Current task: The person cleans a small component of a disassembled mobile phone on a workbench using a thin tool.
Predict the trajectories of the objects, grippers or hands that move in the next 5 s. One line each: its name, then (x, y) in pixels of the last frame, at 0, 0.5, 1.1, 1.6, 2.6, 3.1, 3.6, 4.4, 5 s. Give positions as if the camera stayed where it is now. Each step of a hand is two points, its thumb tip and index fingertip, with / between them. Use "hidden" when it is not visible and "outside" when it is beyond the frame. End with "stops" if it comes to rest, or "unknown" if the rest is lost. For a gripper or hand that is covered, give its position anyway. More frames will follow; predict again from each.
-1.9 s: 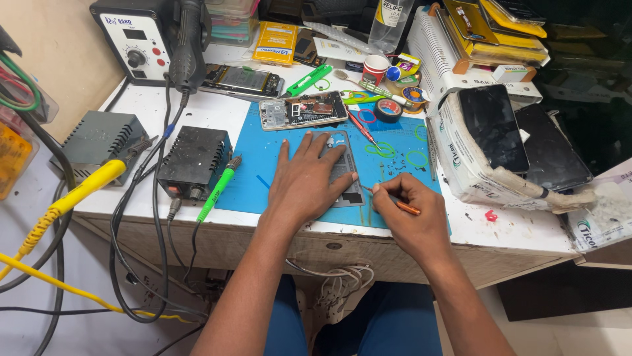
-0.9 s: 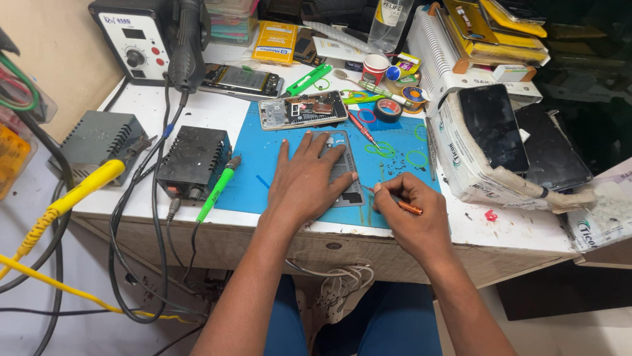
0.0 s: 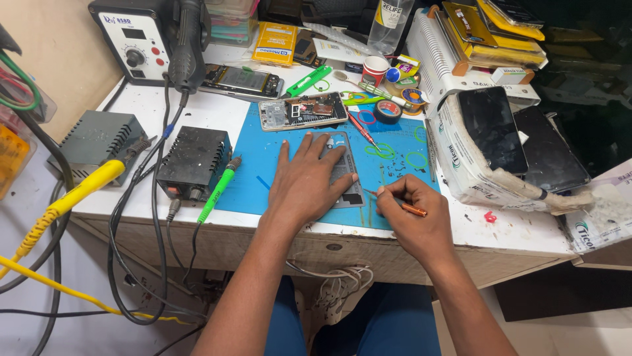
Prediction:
thin orange-handled precision tool: (397, 203) (395, 190) (386, 197) (446, 170) (399, 196) stops
right hand: (380, 191)/(381, 200) (373, 187)/(372, 177) (372, 189)/(376, 178) (421, 160)/(416, 142) (379, 192)/(378, 193) (378, 189)/(378, 194) (381, 187)/(379, 191) (380, 189)/(380, 193) (380, 189)/(383, 195)

